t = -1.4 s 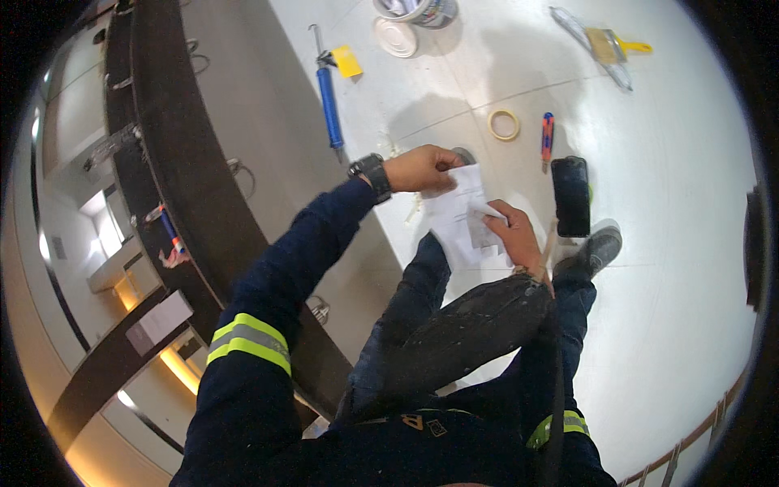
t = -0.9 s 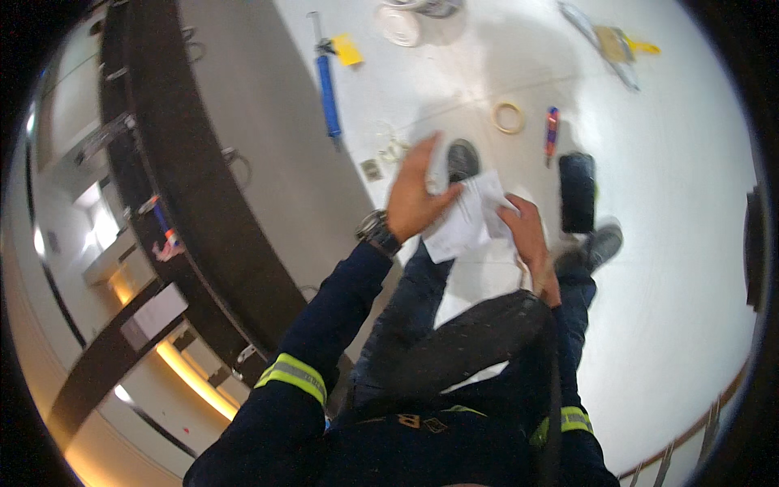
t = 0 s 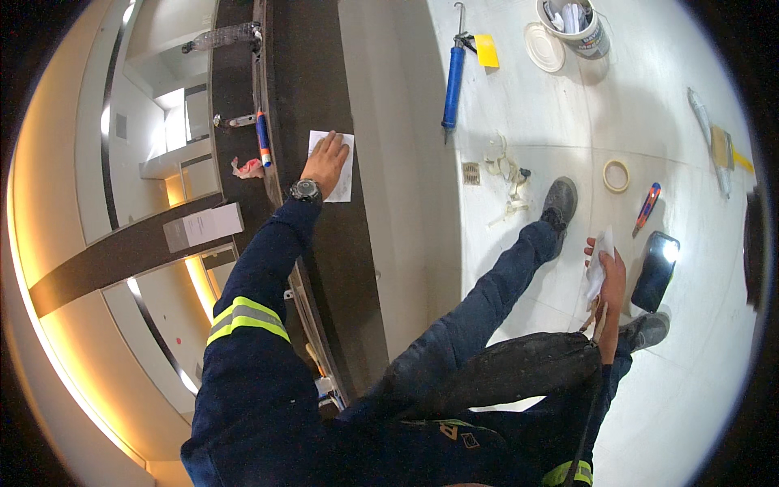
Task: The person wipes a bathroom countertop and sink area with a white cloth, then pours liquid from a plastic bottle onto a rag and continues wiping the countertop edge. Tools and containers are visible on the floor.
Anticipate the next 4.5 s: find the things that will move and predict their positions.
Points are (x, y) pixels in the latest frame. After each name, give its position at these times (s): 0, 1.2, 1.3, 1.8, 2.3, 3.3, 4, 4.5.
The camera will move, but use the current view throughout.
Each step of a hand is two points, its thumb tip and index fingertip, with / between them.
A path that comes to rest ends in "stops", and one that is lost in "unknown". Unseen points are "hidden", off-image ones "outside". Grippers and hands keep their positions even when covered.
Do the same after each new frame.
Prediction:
folded white paper sheet: (331, 167) (327, 165) (320, 149) (331, 151) (308, 148) (289, 9) (309, 44) (321, 58)
left hand: (336, 160)/(344, 142) (351, 166)/(348, 140) (343, 146)/(340, 121) (369, 159)/(352, 126) (351, 163)/(331, 130) (326, 13)/outside (345, 51)/(324, 23) (359, 73)/(340, 40)
right hand: (602, 253)/(594, 240) (610, 251)/(604, 237) (611, 251)/(604, 237) (612, 255)/(604, 245) (620, 255)/(613, 241) (592, 251)/(586, 245) (607, 253)/(601, 242) (600, 260)/(595, 249)

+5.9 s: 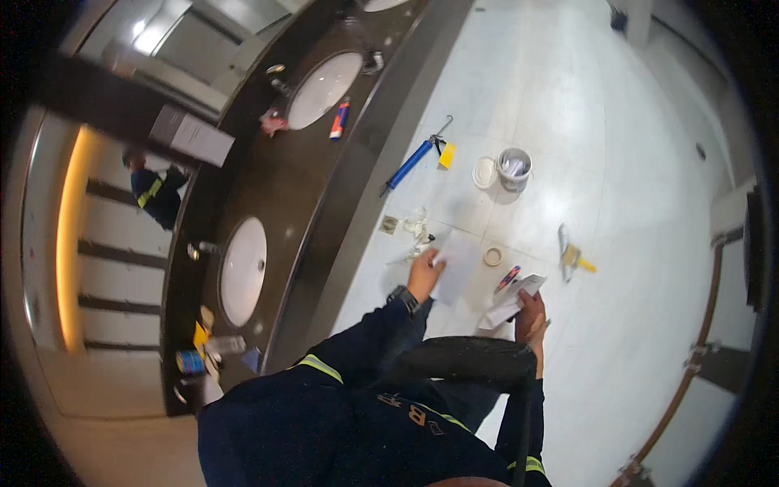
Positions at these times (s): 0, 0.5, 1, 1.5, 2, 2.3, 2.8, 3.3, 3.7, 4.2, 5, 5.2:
folded white paper sheet: (453, 273) (430, 343) (306, 403) (308, 415) (300, 417) (287, 410) (295, 424) (293, 409) (307, 381) (318, 222) (292, 226) (266, 251)
bunch of creased white papers: (512, 302) (450, 352) (319, 411) (317, 419) (304, 419) (290, 412) (295, 424) (294, 411) (307, 381) (318, 222) (292, 226) (266, 251)
left hand: (437, 254)/(433, 246) (428, 347)/(432, 339) (307, 413)/(307, 403) (299, 424)/(301, 413) (286, 428)/(290, 426) (281, 422)/(285, 416) (282, 420)/(282, 416) (288, 409)/(290, 399) (293, 388)/(298, 380) (337, 430)/(340, 432) (312, 435)/(318, 436) (229, 391)/(230, 388)
right hand: (524, 293)/(520, 286) (454, 343)/(455, 329) (314, 412)/(319, 405) (311, 411)/(314, 404) (307, 428)/(308, 421) (291, 423)/(291, 414) (295, 419)/(297, 412) (291, 414)/(295, 403) (306, 383)/(307, 373) (319, 223)/(323, 205) (293, 210)/(302, 185) (297, 260)/(304, 234)

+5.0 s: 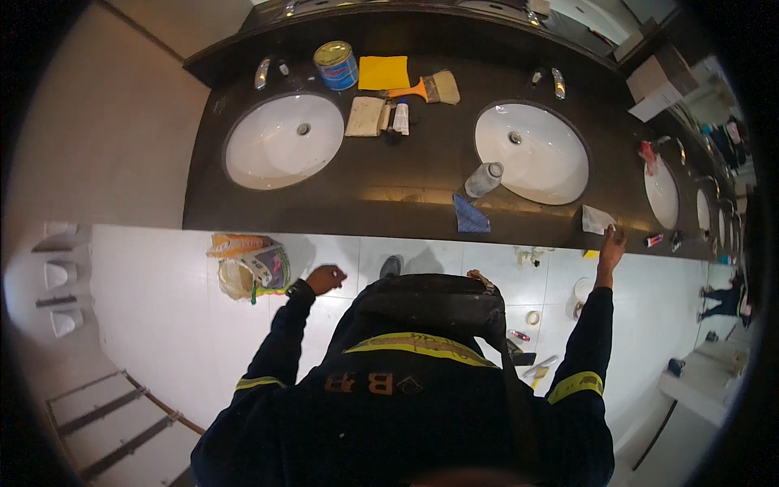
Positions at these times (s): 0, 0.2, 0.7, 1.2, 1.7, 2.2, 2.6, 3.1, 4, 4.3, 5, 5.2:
blue rag: (470, 215) (470, 215) (470, 215) (470, 215) (470, 215) (456, 215) (488, 238) (496, 232) (477, 197) (473, 196) stops
small black cap: (392, 138) (392, 138) (421, 142) (455, 150) (495, 160) (493, 163) (412, 157) (481, 151) (482, 175) (476, 173) (484, 171) (473, 169)
left hand: (349, 276)/(344, 278) (374, 163)/(371, 156) (404, 111)/(408, 105) (411, 114)/(413, 102) (496, 166)/(494, 153) (497, 171)/(496, 155) (419, 165)/(418, 153) (473, 164)/(477, 149) (479, 178)/(492, 170) (473, 175)/(481, 163) (475, 168)/(491, 164) (467, 165)/(476, 155)
right hand: (611, 227)/(623, 230) (595, 262)/(609, 262) (515, 349)/(529, 350) (515, 299)/(532, 293) (493, 226)/(515, 210) (463, 235)/(471, 221) (490, 243)/(491, 244) (497, 233)/(506, 224) (462, 192)/(482, 188) (457, 190)/(479, 182) stops

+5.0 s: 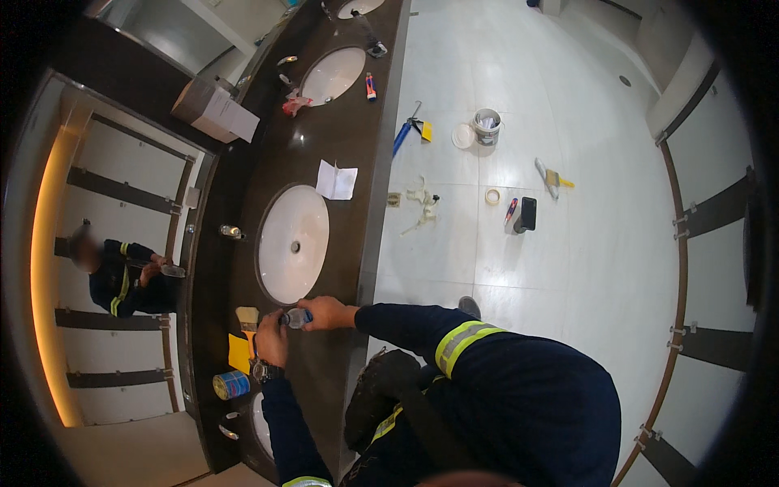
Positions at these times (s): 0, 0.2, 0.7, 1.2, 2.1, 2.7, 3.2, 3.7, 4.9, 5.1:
blue rag: (307, 317) (307, 320) (307, 320) (308, 320) (309, 323) (315, 316) (316, 314) (317, 313) (618, 354) (638, 339)
left hand: (283, 325)/(279, 311) (283, 328)/(277, 319) (286, 332)/(280, 318) (289, 334)/(282, 320) (288, 335)/(277, 322) (299, 325)/(284, 313) (295, 319)/(282, 311) (296, 316)/(285, 315) (464, 362)/(453, 352) (486, 375)/(480, 373)
right hand: (305, 329)/(301, 309) (306, 332)/(301, 313) (306, 333)/(301, 313) (308, 333)/(302, 314) (308, 336)/(304, 316) (313, 327)/(307, 308) (315, 325)/(309, 305) (315, 324)/(308, 295) (618, 344)/(616, 351) (638, 329)/(635, 335)

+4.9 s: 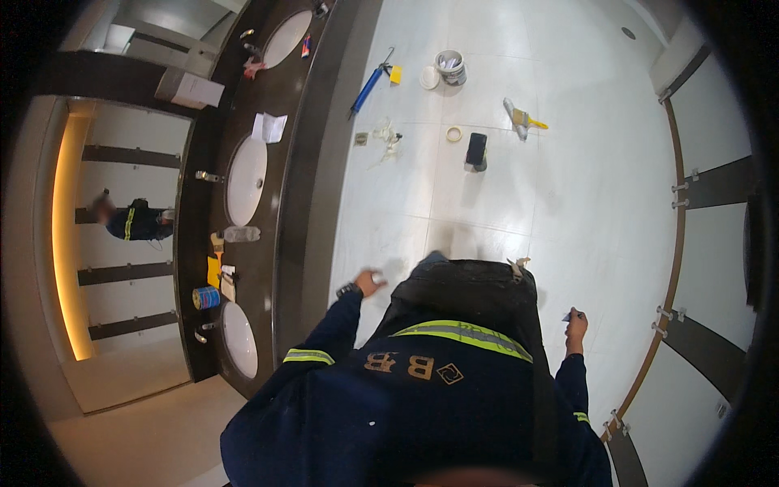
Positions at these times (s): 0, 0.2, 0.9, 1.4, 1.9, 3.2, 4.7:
blue rag: (568, 317) (596, 306) hidden hidden hidden outside outside
tall ribbed plastic bottle with dark neck: (319, 7) (319, 7) (319, 7) (319, 7) (319, 7) (319, 7) outside
left hand: (382, 283)/(376, 273) (411, 303)/(410, 300) (584, 90)/(575, 87) (584, 147)/(582, 150) (583, 79)/(577, 88) outside outside
right hand: (570, 306)/(567, 313) (598, 295)/(595, 301) (669, 252)/(667, 257) (686, 139)/(687, 144) (659, 62)/(658, 65) outside outside

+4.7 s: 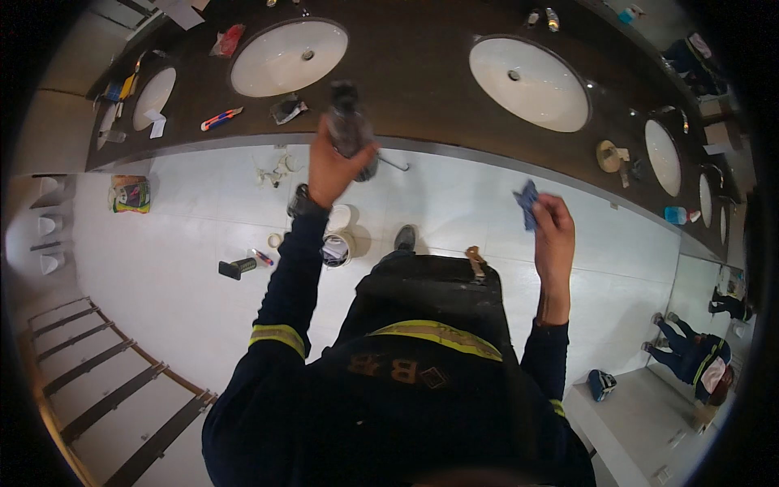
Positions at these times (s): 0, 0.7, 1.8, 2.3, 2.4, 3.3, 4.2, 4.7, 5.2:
blue rag: (527, 203) (589, 300) (588, 377) (477, 413) (462, 423) (492, 409) (437, 383) (536, 264) (570, 190)
tall ribbed plastic bottle with dark neck: (351, 131) (539, 305) (503, 452) outside outside outside (368, 407) (328, 335) (367, 253)
left hand: (377, 145)/(351, 119) (519, 304)/(517, 268) (449, 393)/(511, 385) (328, 460)/(311, 461) (316, 466)/(298, 471) (350, 478)/(348, 484) (398, 396)/(371, 354) (342, 332)/(329, 306) (380, 259)/(358, 234)
right hand: (536, 207)/(534, 199) (588, 314)/(595, 299) (587, 390)/(601, 361) (477, 425)/(483, 401) (465, 435)/(467, 412) (491, 422)/(501, 396) (457, 396)/(450, 374) (546, 268)/(545, 265) (573, 188)/(573, 189)

